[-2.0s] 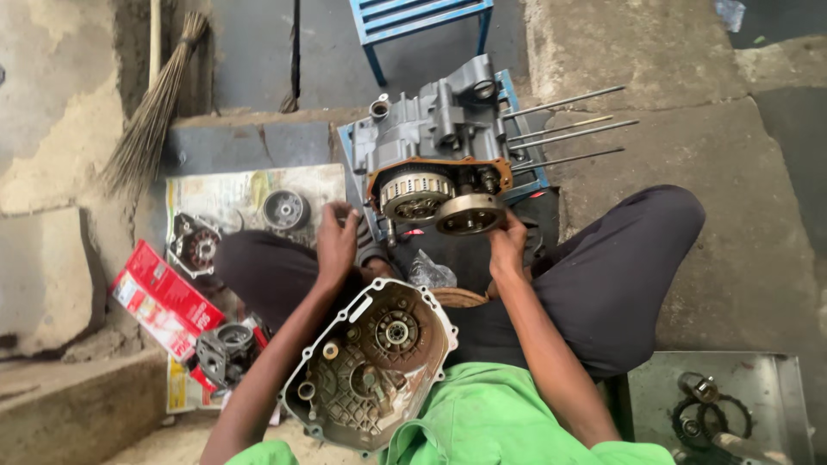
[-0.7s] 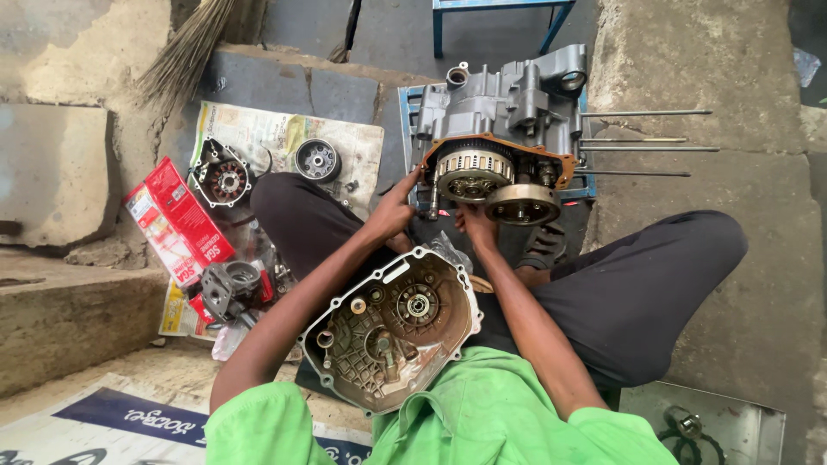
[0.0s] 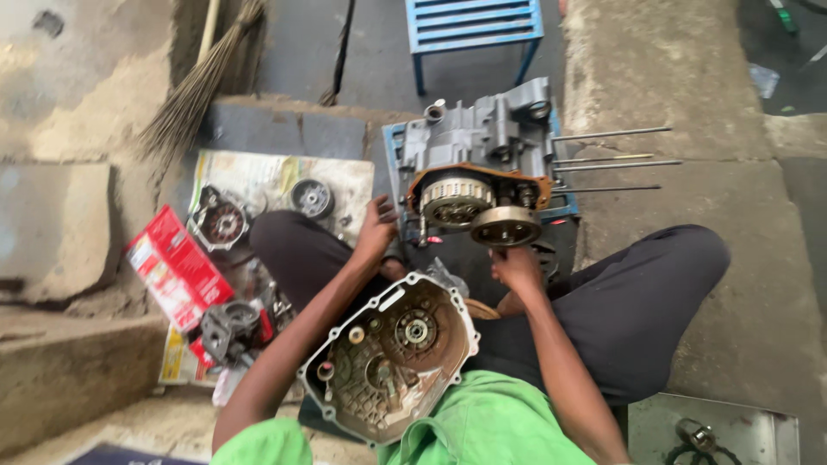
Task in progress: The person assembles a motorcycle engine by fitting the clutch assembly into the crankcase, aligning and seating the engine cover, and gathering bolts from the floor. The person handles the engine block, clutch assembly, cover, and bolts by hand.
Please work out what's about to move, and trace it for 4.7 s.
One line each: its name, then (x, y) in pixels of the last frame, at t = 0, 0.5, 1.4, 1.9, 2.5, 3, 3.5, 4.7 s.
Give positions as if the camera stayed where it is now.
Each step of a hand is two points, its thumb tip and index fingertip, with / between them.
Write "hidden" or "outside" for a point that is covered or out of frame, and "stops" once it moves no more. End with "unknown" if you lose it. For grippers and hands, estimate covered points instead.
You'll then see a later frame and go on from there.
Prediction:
dark grey engine clutch cover: (389, 359) (389, 359) (408, 347) (435, 338) (550, 255) (551, 259) (540, 263) (560, 286)
left hand: (394, 228)/(384, 193) (410, 220)/(391, 166) (395, 208)/(386, 175) (321, 240)/(304, 195) (463, 298)/(455, 252) (494, 312)/(456, 246) (442, 288)/(451, 274) (465, 289)/(470, 270)
right hand: (484, 249)/(486, 257) (561, 180)/(591, 164) (463, 294)/(447, 269) (483, 310)/(480, 260) (633, 280)/(623, 247) (630, 283)/(619, 261) (619, 284)/(605, 259) (648, 294)/(629, 263)

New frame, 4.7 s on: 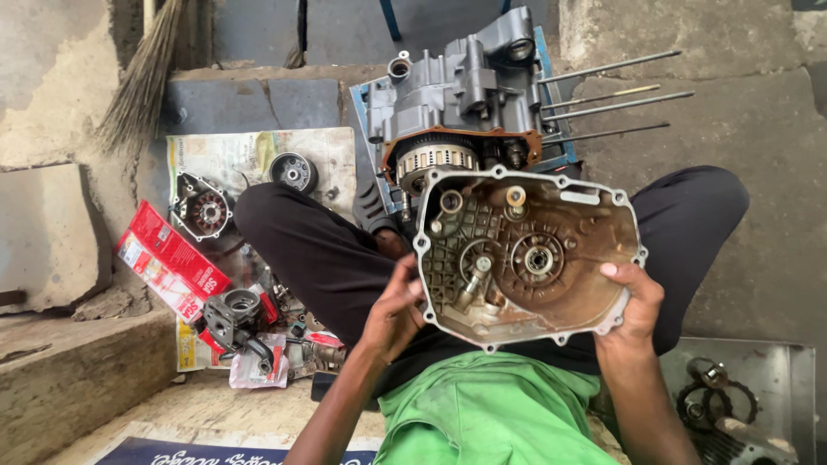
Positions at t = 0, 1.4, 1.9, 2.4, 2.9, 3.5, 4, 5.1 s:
dark grey engine clutch cover: (527, 258) (481, 277) (463, 210) (449, 172) (457, 165) (475, 120) (483, 99) (462, 171)
left hand: (413, 281)/(423, 254) (371, 262)/(390, 245) (366, 202)/(390, 197) (361, 155)/(380, 155) (366, 140)/(384, 141) (390, 73)/(420, 97) (400, 46)/(425, 75) (396, 213)/(380, 173)
right hand: (616, 268)/(598, 230) (550, 279)/(554, 228) (544, 207)/(523, 176) (527, 168)/(512, 156) (529, 165)/(520, 159) (562, 95)/(537, 115) (572, 68)/(539, 95) (551, 154)/(536, 163)

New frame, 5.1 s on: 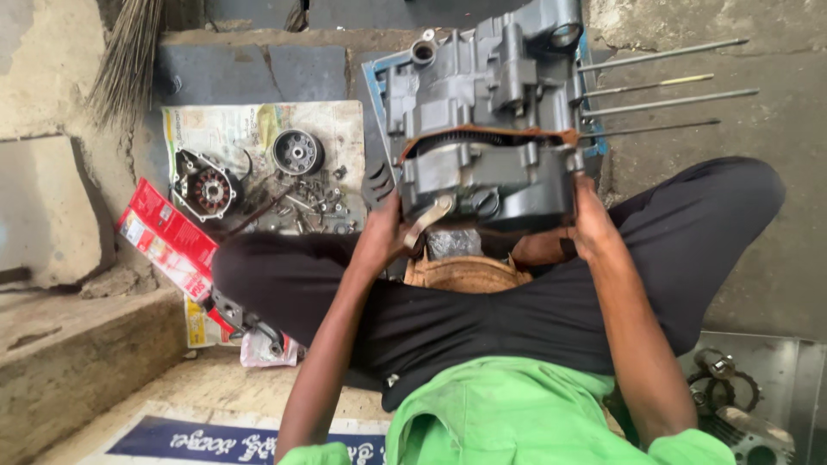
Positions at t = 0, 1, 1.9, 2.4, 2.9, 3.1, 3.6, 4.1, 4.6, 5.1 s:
dark grey engine clutch cover: (487, 185) (489, 216) (472, 195) (470, 198) (471, 198) (469, 199) stops
left hand: (417, 226)/(402, 184) (416, 247)/(408, 218) (406, 227)/(390, 193) (405, 227)/(397, 196) (401, 230)/(394, 195) (399, 230)/(392, 198) (400, 228)/(396, 199) (399, 233)/(397, 210) stops
right hand: (584, 173)/(563, 175) (584, 218)/(568, 206) (553, 195)/(531, 189) stops

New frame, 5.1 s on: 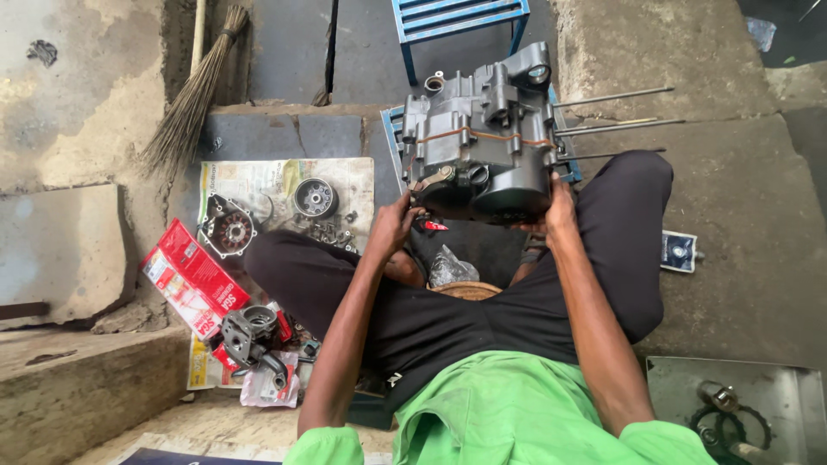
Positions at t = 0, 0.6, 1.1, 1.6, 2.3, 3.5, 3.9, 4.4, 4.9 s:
dark grey engine clutch cover: (483, 177) (475, 181) (477, 175) (471, 178) (464, 188) (470, 186) (470, 183) (481, 179) (484, 180)
left hand: (418, 204)/(414, 180) (416, 204)/(409, 201) (419, 197)/(417, 179) (408, 200)/(410, 176) (402, 206)/(402, 186) (406, 217)/(407, 199) (406, 213)/(405, 208) (411, 208)/(410, 192) (412, 207)/(412, 197)
right hand: (558, 164)/(539, 173) (553, 171)/(541, 176) (558, 161)/(545, 165) (551, 165)/(536, 167) (541, 178)/(526, 176) (558, 175)/(541, 163) (558, 171)/(544, 162) (564, 172)/(544, 171) (561, 181)/(543, 178)

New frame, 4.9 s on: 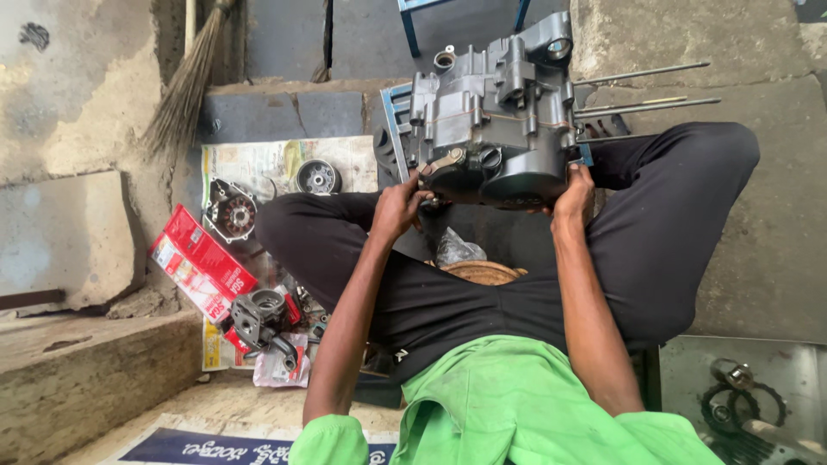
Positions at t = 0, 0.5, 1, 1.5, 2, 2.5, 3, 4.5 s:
dark grey engine clutch cover: (498, 161) (488, 162) (486, 159) (493, 151) (492, 151) (493, 151) (491, 153) (483, 151)
left hand: (423, 191)/(424, 181) (420, 188)/(415, 174) (422, 186)/(411, 166) (433, 182)/(409, 155) (418, 141)/(421, 141) (472, 149)/(425, 140) (468, 138)/(438, 116) (464, 148)/(458, 111)
right hand: (578, 160)/(559, 157) (573, 187)/(592, 174) (537, 171)/(557, 155) (515, 127)/(519, 118) (511, 125)/(517, 116) (511, 125)/(520, 114) (509, 126)/(521, 114) (527, 135)/(544, 121)

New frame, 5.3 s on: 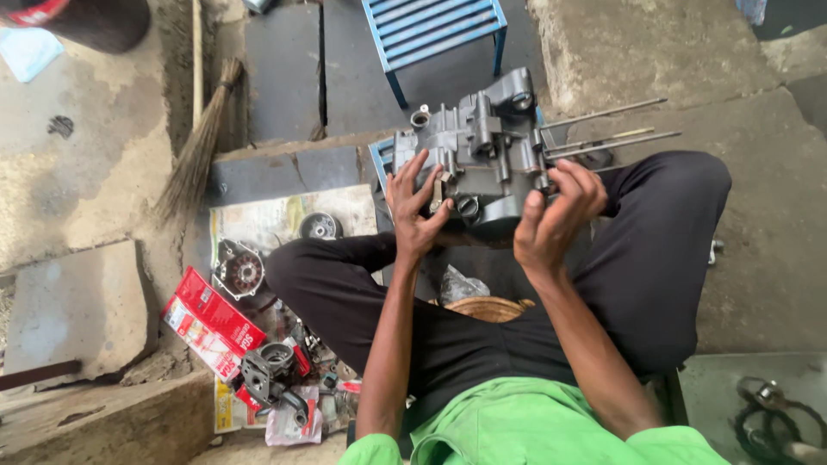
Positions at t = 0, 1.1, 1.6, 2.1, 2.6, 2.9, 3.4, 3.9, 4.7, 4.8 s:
dark grey engine clutch cover: (473, 204) (476, 201) (477, 203) (478, 205) (471, 219) (471, 218) (463, 222) (452, 226) (469, 196) (467, 195)
grey engine block with long studs: (468, 130) (468, 130) (471, 126) (469, 134) (465, 143) (464, 143) (453, 145) (455, 143) (468, 129) (466, 129)
left hand: (453, 204)/(442, 167) (458, 211)/(408, 166) (382, 139)/(397, 121) (386, 154)/(397, 142) (381, 160)/(400, 151) (378, 159)/(401, 148) (360, 165)/(391, 158) (371, 197)/(392, 199) (384, 172)/(399, 174) (383, 172)/(399, 173)
right hand: (534, 191)/(549, 173) (513, 180)/(523, 164) (658, 173)/(634, 174) (663, 131)/(626, 100) (645, 145)/(612, 127) (649, 131)/(614, 116) (659, 112)/(615, 103) (622, 55)/(591, 88) (611, 89)/(585, 114) (604, 95)/(580, 117)

